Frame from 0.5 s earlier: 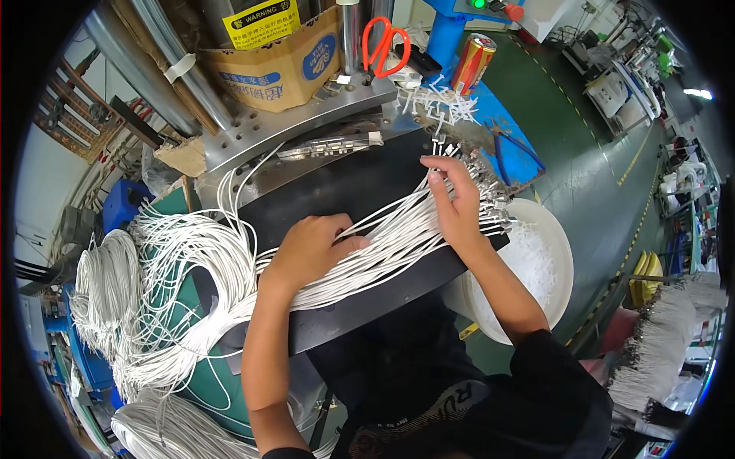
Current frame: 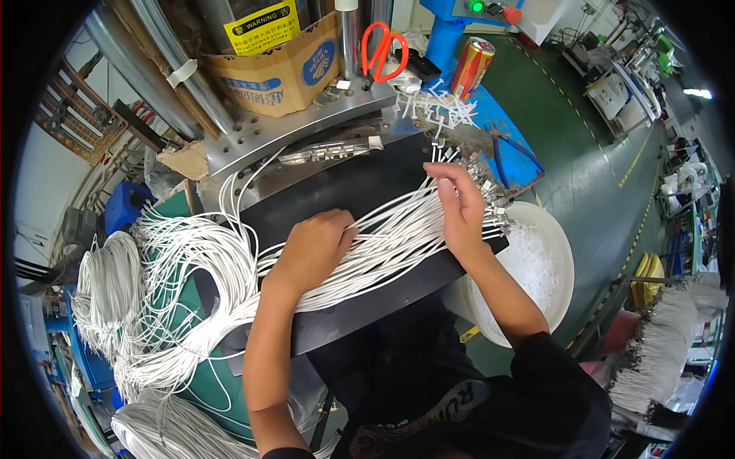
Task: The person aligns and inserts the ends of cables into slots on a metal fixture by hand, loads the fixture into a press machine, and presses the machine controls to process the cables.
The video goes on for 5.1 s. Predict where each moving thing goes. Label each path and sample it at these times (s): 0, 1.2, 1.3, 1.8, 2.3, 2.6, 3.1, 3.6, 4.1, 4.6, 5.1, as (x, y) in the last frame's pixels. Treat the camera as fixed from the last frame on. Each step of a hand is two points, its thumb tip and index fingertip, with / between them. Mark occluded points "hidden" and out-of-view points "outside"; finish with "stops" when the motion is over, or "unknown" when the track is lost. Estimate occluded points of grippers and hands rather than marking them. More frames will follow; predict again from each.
bunch of white cables with metal plugs: (373, 216) (354, 222) (327, 273) (354, 278) (364, 259) (368, 266) (362, 278) (365, 275) (356, 274) (359, 271) (363, 265)
slotted metal fixture bar: (331, 150) (331, 150) (331, 150) (331, 150) (330, 165) (335, 172) (318, 180) (323, 169) (321, 171) (324, 172) (330, 174)
left hand: (360, 235)/(346, 229) (320, 235)/(320, 256) (301, 238)/(318, 258) (338, 208)/(350, 223) (330, 198)/(336, 200) (350, 212)/(353, 215) (353, 221)/(358, 224) (349, 215)/(357, 220) (334, 201)/(339, 228) (327, 198)/(326, 229) (324, 195)/(332, 220)
right hand: (440, 181)/(430, 170) (381, 208)/(353, 200) (354, 246)/(314, 246) (366, 163)/(348, 151) (335, 172)/(337, 155) (340, 171)/(339, 175) (334, 182)/(332, 181) (339, 175)/(335, 173) (339, 176)/(334, 175) (341, 171)/(335, 172) (347, 178)/(341, 177)

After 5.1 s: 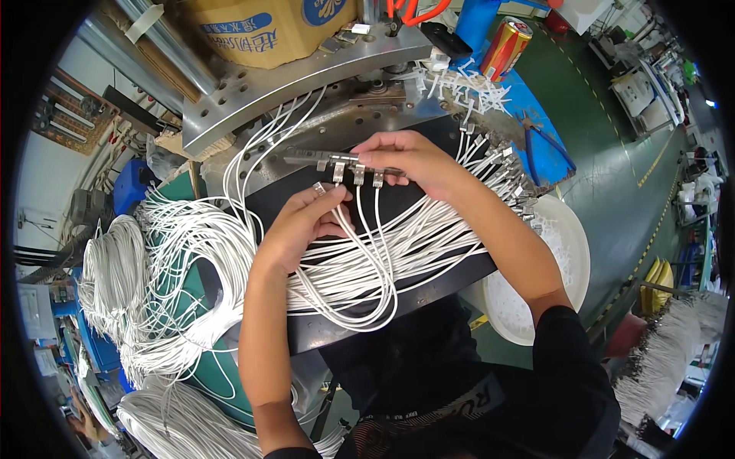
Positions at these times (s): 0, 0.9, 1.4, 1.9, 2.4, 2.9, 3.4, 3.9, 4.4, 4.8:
bunch of white cables with metal plugs: (377, 262) (374, 265) (374, 265) (374, 265) (374, 265) (376, 267) (373, 256) (312, 203) (355, 187) (352, 184)
slotted metal fixture bar: (343, 161) (347, 186) (347, 186) (347, 186) (347, 186) (352, 187) (335, 165) hidden hidden hidden
bunch of white cables with metal plugs: (234, 178) (240, 183) (239, 186) (151, 232) hidden hidden hidden hidden hidden hidden
left hand: (336, 182)/(344, 209) (313, 123)/(296, 122) (309, 150)/(299, 152) (151, 235)/(146, 252) (151, 268)/(149, 265) (295, 192)/(290, 170) (324, 170)/(289, 159) (190, 114)/(176, 100) (303, 104)/(290, 83) (304, 109)/(290, 89)
right hand: (362, 162)/(356, 161) (338, 74)/(342, 57) (351, 72)/(350, 63) (365, 135)/(372, 121) (572, 174)/(564, 169) (373, 190)/(378, 172) (356, 169)/(366, 147) (286, 81)/(285, 71) (328, 91)/(323, 73) (315, 104)/(319, 83)

